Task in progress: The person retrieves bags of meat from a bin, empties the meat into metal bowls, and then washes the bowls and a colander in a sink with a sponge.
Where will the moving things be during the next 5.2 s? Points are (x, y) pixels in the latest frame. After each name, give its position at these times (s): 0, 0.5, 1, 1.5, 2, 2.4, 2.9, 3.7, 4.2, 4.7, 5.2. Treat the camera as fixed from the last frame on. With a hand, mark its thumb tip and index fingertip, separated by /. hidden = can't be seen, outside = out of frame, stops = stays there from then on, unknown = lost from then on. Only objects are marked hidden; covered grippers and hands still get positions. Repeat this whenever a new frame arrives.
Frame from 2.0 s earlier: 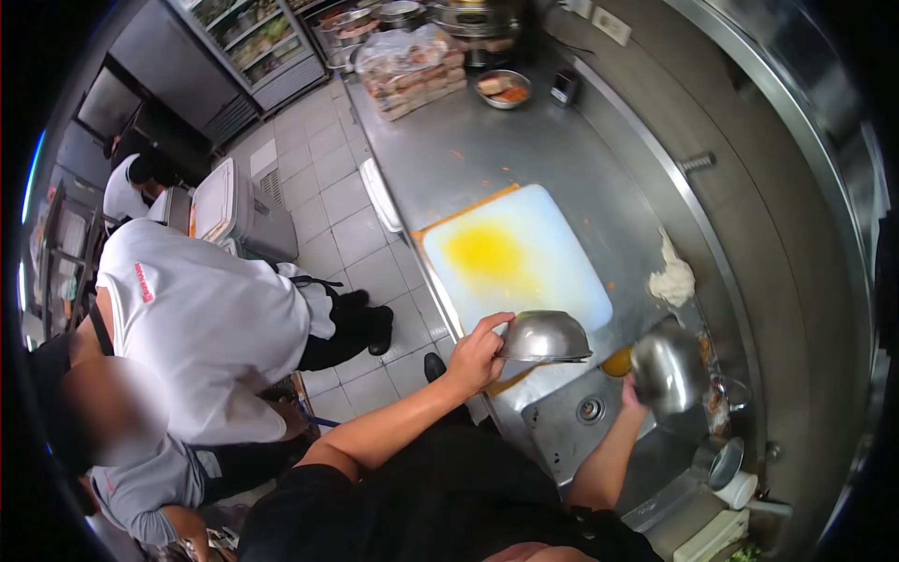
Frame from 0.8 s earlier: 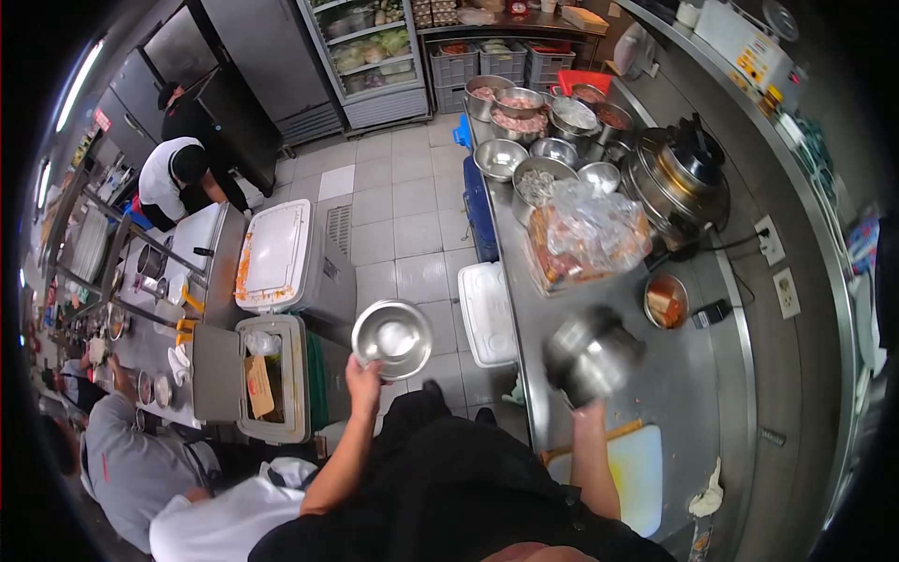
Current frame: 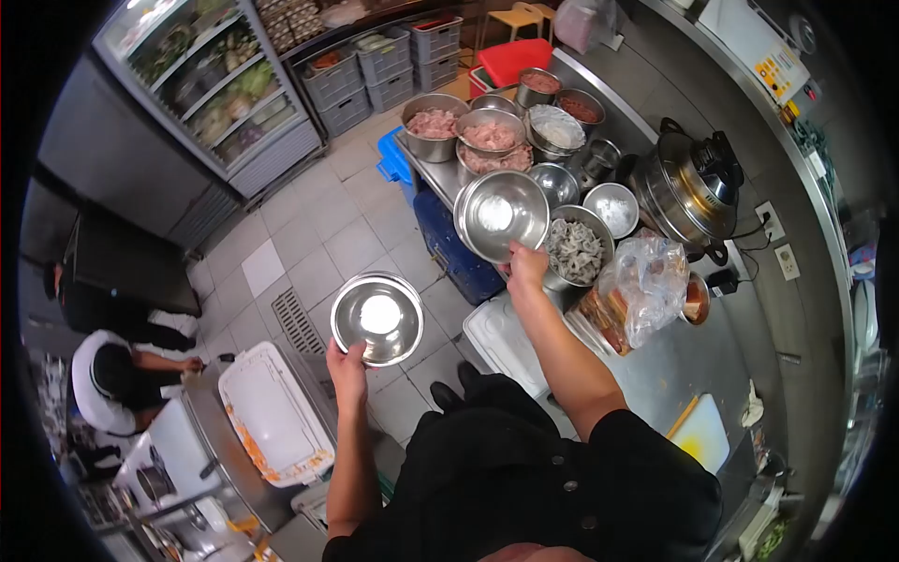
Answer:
steel mixing bowl: (377, 319) (509, 183) (557, 182) stops
stack of steel bowls: (501, 216) (479, 254) (498, 270) (505, 281) (522, 253) (504, 211) (508, 206) (516, 211) stops
steel pot of shrimp: (575, 247) (575, 247) (575, 247) (575, 247) (575, 247) (575, 247) (583, 261) stops
left hand: (361, 339)/(356, 324) (493, 156)/(494, 147) (493, 201)/(474, 186) (499, 202)/(479, 186) (474, 200)/(480, 184) (458, 202)/(468, 204) (464, 194)/(483, 206) (266, 252)/(271, 255) (220, 430)/(215, 437) (253, 216)/(252, 211) (419, 211)/(430, 201)
right hand: (512, 235)/(520, 230) (505, 257)/(507, 248) (522, 271)/(527, 269) (529, 279)/(534, 270) (538, 260)/(545, 250) (548, 243)/(533, 259) (581, 292)/(582, 293) (385, 149)/(384, 151) (302, 178)/(308, 172) (365, 200)/(379, 198) (536, 338)/(552, 354)

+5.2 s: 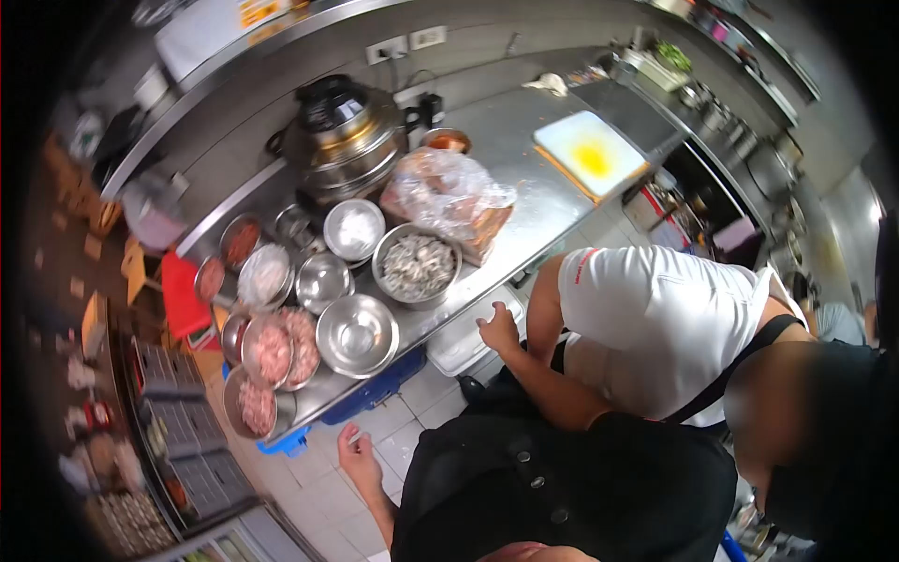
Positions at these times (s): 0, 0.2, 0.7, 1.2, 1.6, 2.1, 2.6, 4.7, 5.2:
left hand: (361, 434)/(350, 422) (385, 403)/(373, 388) (356, 346)/(352, 330) (386, 300)/(381, 282) (548, 195)/(543, 186) (635, 187)/(634, 182) (647, 139)/(646, 137) (721, 280)/(715, 283) (738, 296)/(734, 299)
right hand: (479, 318)/(494, 301) (514, 301)/(540, 284) (561, 285)/(589, 266) (593, 310)/(612, 312) (627, 311)/(634, 315) (664, 258)/(666, 259) (689, 209)/(689, 210) unknown

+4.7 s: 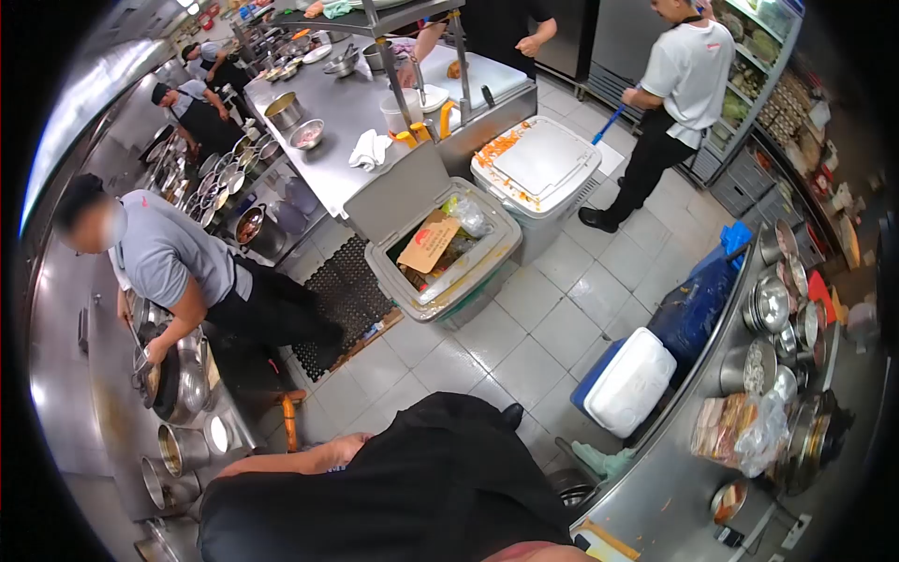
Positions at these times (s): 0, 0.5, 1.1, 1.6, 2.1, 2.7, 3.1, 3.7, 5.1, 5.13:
empty steel pot: (377, 58) (377, 58) (377, 58) (377, 58) (377, 52) (347, 69) (338, 145) (478, 355) (704, 362) (703, 374)
left hand: (383, 448)/(386, 446) (333, 422)/(336, 419) (295, 130)/(296, 121) (346, 76)/(347, 71) (365, 56)/(366, 50) (328, 75)/(327, 73) (306, 153)/(308, 149) (425, 327)/(441, 311) (751, 306)/(746, 303) (760, 306)/(753, 306)

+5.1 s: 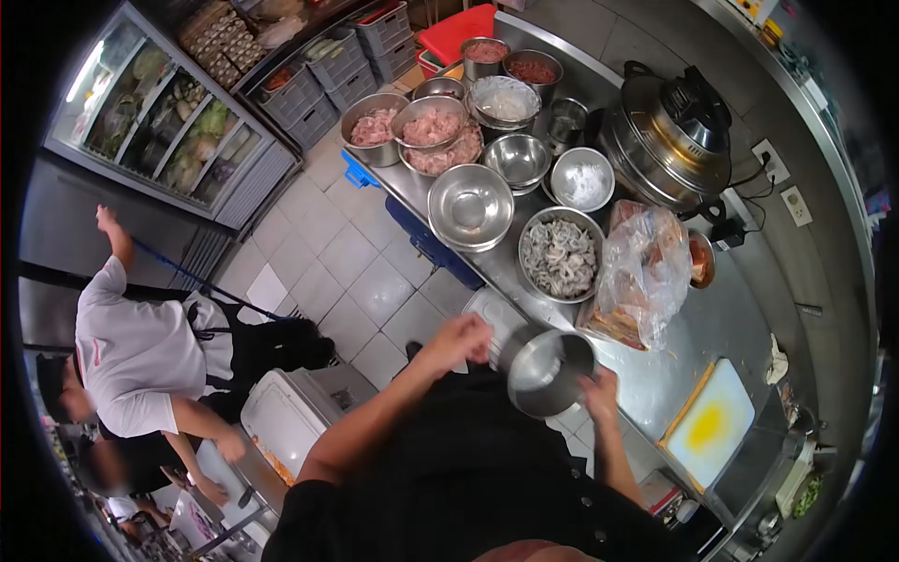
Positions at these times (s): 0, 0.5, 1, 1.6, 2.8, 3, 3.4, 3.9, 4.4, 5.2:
empty steel pot: (549, 372) (630, 385) (643, 391) hidden hidden hidden hidden hidden hidden hidden
dark blue cooler box: (428, 246) (428, 246) (428, 246) (438, 244) (447, 238) stops
dark blue cooler lid: (434, 240) (434, 240) (434, 240) (436, 233) (484, 207) (482, 205) (494, 180) (480, 189) stops
bag of meat with blue print: hidden hidden hidden hidden (407, 208) (407, 208) (407, 208) (430, 215) (457, 216) (447, 234)
left hand: (486, 322)/(481, 330) (438, 217)/(434, 215) (369, 238)/(372, 238) (394, 190)/(386, 197) (417, 240)/(415, 235) (410, 226)/(404, 217) (413, 222)/(408, 220) (418, 217)/(413, 218) stops
right hand: (579, 375)/(576, 361) (629, 410)/(631, 409) (645, 412)/(646, 407) (463, 293)/(464, 304) (484, 254)/(506, 245) (484, 237)/(504, 228) (495, 228)/(511, 215) (448, 212)/(457, 202) (463, 193)/(471, 187) (475, 214)/(481, 214)

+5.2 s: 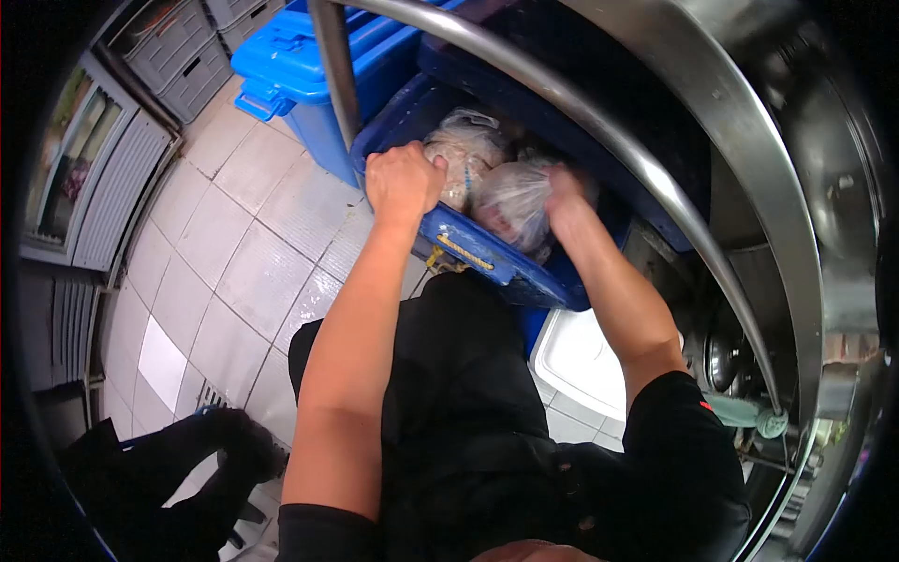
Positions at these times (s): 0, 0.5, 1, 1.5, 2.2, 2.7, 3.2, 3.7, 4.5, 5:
bag of meat with blue print: (520, 204) (544, 219) (547, 226) (540, 220) (483, 167) (432, 161) (408, 149) (447, 184) (506, 181) (492, 184)
bag of dark red meat: hidden (553, 165) (553, 165) (553, 165) (553, 165) (552, 177) (551, 189) (550, 200) stops
left hand: (440, 155)/(418, 160) (443, 161)/(423, 164) (447, 162)/(425, 165) (449, 155)/(425, 160) (445, 158)/(431, 148) (436, 172)/(420, 169) (431, 168)/(424, 167) (424, 154)/(422, 155) (469, 166)/(445, 143) (484, 192)/(467, 160)
right hand: (537, 162)/(539, 163) (570, 197)/(572, 187) (519, 183)/(525, 176) (526, 200)/(530, 190) (475, 181)/(463, 160) (532, 129)/(537, 132) (524, 132)/(531, 133) (556, 196)/(553, 181) (556, 169)/(562, 169) (568, 180)/(567, 179)

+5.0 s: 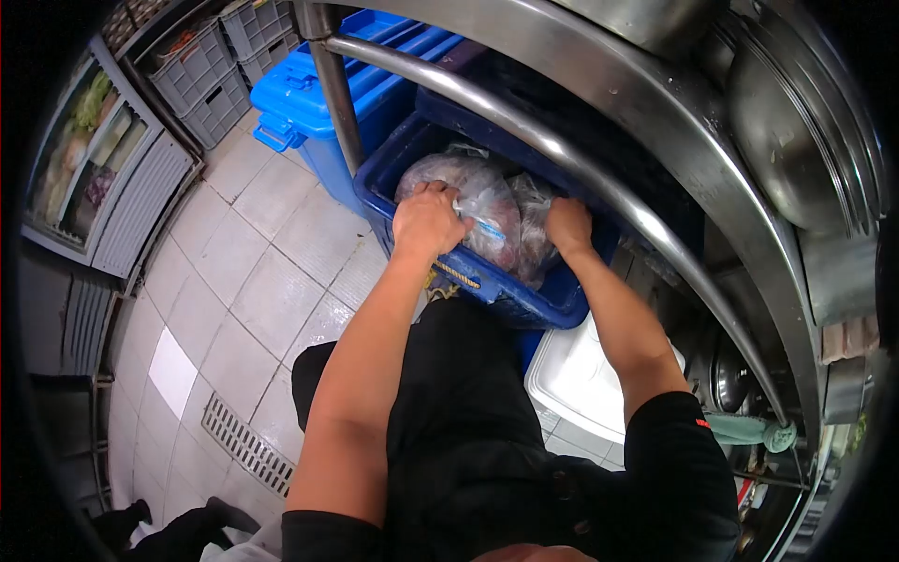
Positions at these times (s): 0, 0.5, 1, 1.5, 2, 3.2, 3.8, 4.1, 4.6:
bag of meat with blue print: (464, 204) (451, 197) (450, 201) (444, 193) (432, 166) hidden hidden hidden hidden
left hand: (470, 216)/(455, 188) (468, 218)/(450, 194) (466, 215)/(449, 191) (443, 206)/(444, 198) (436, 189)/(433, 178) outside unknown
right hand: (555, 205)/(556, 204) (529, 179)/(534, 175) (522, 176)/(539, 163) (527, 203)/(540, 195) (562, 199)/(562, 191) unknown

